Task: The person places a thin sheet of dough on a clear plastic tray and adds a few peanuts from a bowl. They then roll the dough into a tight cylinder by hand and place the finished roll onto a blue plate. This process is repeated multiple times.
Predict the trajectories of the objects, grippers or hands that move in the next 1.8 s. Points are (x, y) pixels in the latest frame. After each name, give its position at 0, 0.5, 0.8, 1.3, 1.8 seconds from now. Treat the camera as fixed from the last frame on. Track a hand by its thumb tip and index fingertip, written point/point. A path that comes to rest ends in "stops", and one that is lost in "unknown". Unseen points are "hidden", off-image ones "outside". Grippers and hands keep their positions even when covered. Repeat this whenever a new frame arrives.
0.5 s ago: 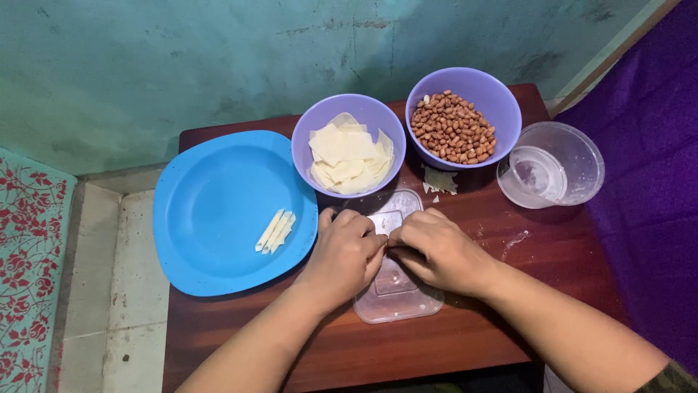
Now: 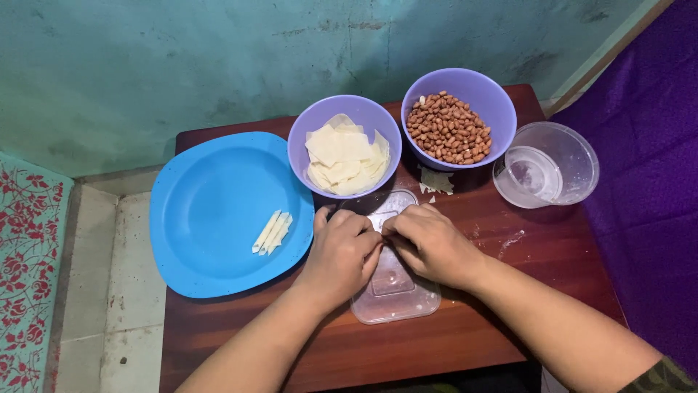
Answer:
small rolled dough sheet: (383, 236) (382, 231) (381, 230) (383, 228) (389, 249)
left hand: (380, 242)/(379, 241) (381, 240)/(379, 239) (382, 240)/(380, 239) (382, 240)/(380, 237) (374, 262)/(374, 262)
right hand: (396, 240)/(386, 231) (394, 241)/(385, 227) (395, 242)/(384, 227) (397, 239)/(381, 222) (405, 224)/(393, 215)

